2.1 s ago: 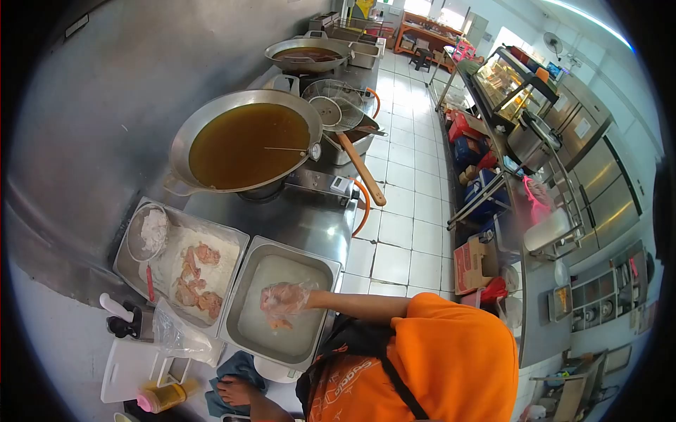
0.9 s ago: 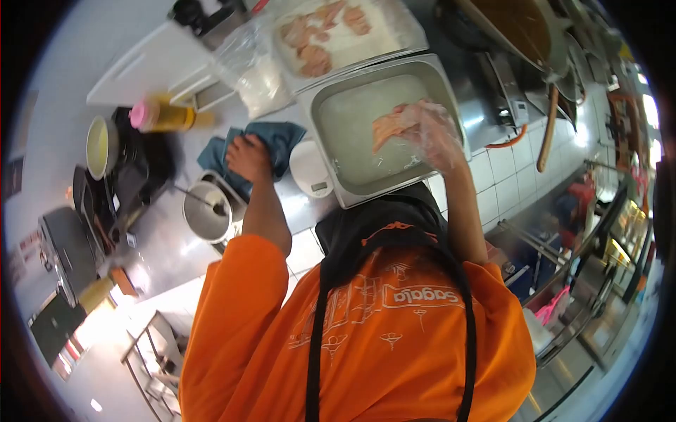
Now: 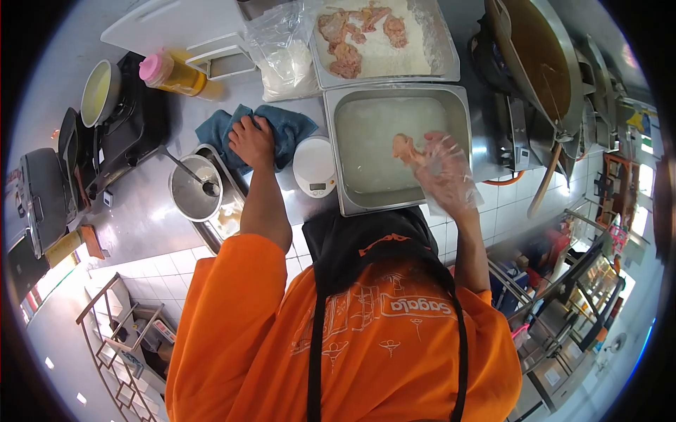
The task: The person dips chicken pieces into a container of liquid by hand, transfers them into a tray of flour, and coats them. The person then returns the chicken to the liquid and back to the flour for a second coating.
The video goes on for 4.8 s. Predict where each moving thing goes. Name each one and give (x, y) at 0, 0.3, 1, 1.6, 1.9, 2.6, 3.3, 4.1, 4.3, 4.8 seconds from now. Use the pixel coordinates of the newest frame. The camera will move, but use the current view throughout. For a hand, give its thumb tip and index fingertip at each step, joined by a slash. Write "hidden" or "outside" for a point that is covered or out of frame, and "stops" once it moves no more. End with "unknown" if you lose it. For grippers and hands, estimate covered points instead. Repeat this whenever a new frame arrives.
raw chicken piece: (409, 151) (405, 160) (386, 29) (374, 40) (374, 40) (374, 40) (374, 40) hidden hidden hidden
raw chicken piece: hidden hidden hidden hidden hidden outside outside (411, 149) (407, 154) (410, 163)
left hand: (257, 115)/(250, 121) (257, 115)/(249, 121) (254, 115)/(247, 121) (253, 116)/(247, 122) (254, 115)/(248, 121) (258, 114)/(251, 121) (259, 115)/(251, 122) (444, 232)/(442, 231) (508, 198)/(502, 191) (516, 169)/(512, 175)
right hand: (420, 165)/(427, 141) (411, 168)/(420, 150) (384, 35)/(387, 26) outside outside outside outside (408, 155)/(407, 150) (404, 166)/(399, 157) (419, 167)/(420, 155)

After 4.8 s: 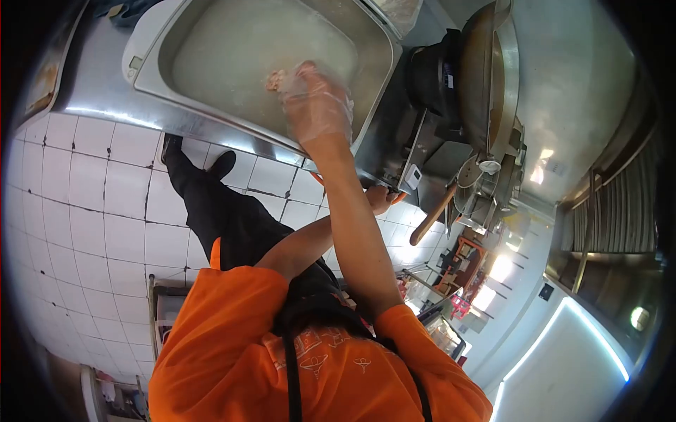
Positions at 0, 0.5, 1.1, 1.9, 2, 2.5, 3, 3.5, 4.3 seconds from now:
blue cloth: (127, 9) (127, 9) (127, 9) (127, 9) outside outside stops
raw chicken piece: (281, 81) (284, 73) (285, 77) (332, 62) (339, 54) (336, 52) (342, 50) (315, 57) outside
left hand: (395, 192)/(386, 198) (396, 193)/(384, 199) (358, 206)/(362, 206) outside outside stops
right hand: (291, 93)/(302, 78) (289, 84)/(301, 70) (294, 85)/(307, 73) (369, 55)/(382, 51) (384, 51)/(398, 47) (375, 41)/(389, 42) (373, 34)/(393, 36) (337, 37)/(361, 35) outside

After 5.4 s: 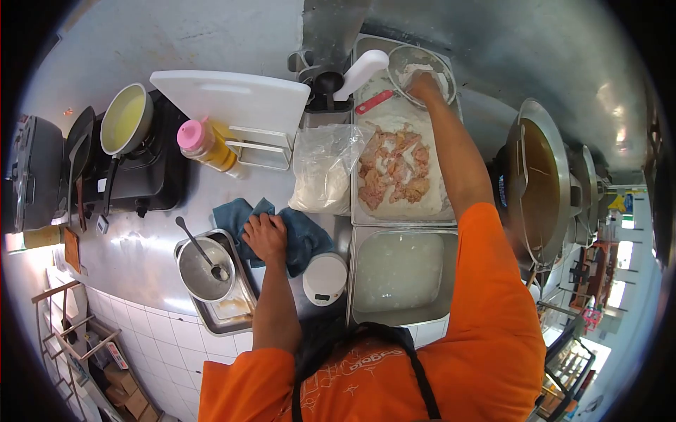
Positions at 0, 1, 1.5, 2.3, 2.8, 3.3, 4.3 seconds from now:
raw chicken piece: (420, 80) (442, 179) (396, 248) (395, 246) (417, 250) (428, 254) (417, 269)
right hand: (406, 85)/(418, 78) (455, 216)/(472, 198) (407, 275)/(409, 272) (427, 274)/(435, 266) (439, 277)/(444, 267) (449, 282)/(455, 269) (418, 292)/(433, 280)

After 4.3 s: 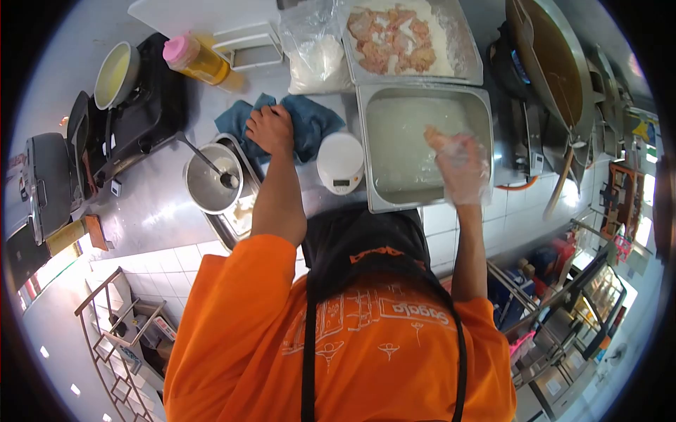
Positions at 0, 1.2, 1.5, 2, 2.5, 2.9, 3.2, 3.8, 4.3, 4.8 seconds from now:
raw chicken piece: (440, 141) (417, 30) (379, 1) (366, 1) stops
raw chicken piece: hidden hidden hidden hidden hidden outside outside (437, 135) (421, 143) (449, 143)
left hand: (273, 104)/(268, 110) (271, 105)/(268, 111) (271, 104)/(267, 110) (271, 105)/(268, 111) (270, 104)/(268, 110) (270, 105)/(268, 111) (271, 104)/(268, 110) (282, 79)/(284, 87) outside outside
right hand: (443, 149)/(457, 135) (421, 6)/outside outside outside outside outside outside (440, 129)/(446, 124) (416, 144)/(421, 141) (455, 158)/(454, 151)

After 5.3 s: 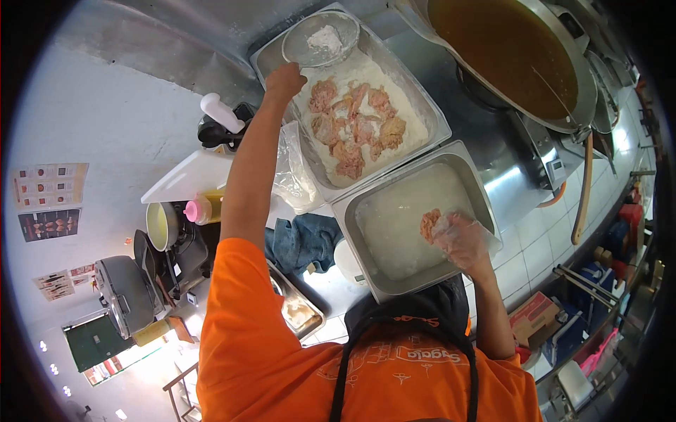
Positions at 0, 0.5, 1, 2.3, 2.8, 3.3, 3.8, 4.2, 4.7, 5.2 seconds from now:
raw chicken piece: (433, 226) (438, 227) (420, 235) (359, 72) stops
raw chicken wing: (325, 39) (325, 39) (325, 39) (325, 39) (325, 39) (325, 39) (330, 39) (315, 33) (333, 140) (409, 218)
left hand: (302, 78)/(296, 74) (299, 81)/(288, 76) (286, 235)/(287, 233) (296, 222)/(291, 222) (297, 220)/(291, 220) (296, 221)/(290, 221) (296, 221)/(291, 221) (295, 222)/(290, 222) (299, 225)/(287, 223) (301, 236)/(275, 240)
right hand: (441, 239)/(437, 233) (446, 233)/(451, 218) (435, 232)/(437, 224) (370, 76)/(377, 71) (328, 43)/(334, 35) (331, 32)/(339, 29) (326, 43)/(325, 44) (313, 24)/(307, 17) (335, 116)/(328, 83) (399, 222)/(398, 212)

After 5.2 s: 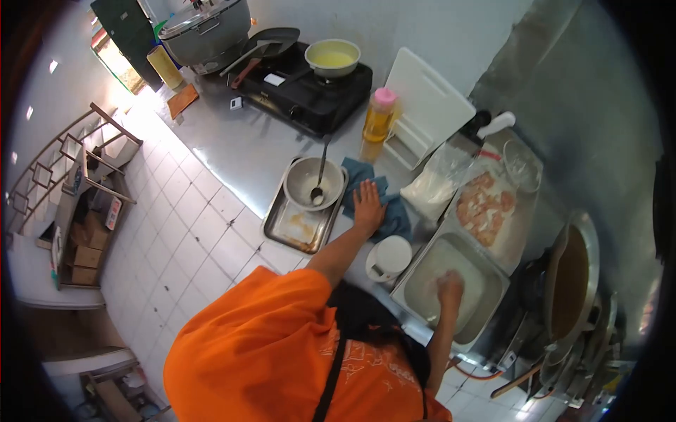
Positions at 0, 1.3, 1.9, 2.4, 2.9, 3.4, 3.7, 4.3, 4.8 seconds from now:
raw chicken wing: (448, 281) (470, 288) (466, 298) (477, 297) (448, 307) (453, 293) (443, 287) (471, 271) (510, 193)
left hand: (385, 203)/(372, 180) (383, 200)/(376, 187) stops
right hand: (440, 275)/(447, 271) (480, 302)/(484, 303) (477, 310)/(487, 305) (491, 310)/(498, 310) (465, 310)/(469, 304) (463, 303)/(469, 299) (459, 298)/(462, 293) (495, 277)/(498, 269) (520, 199)/(524, 192)

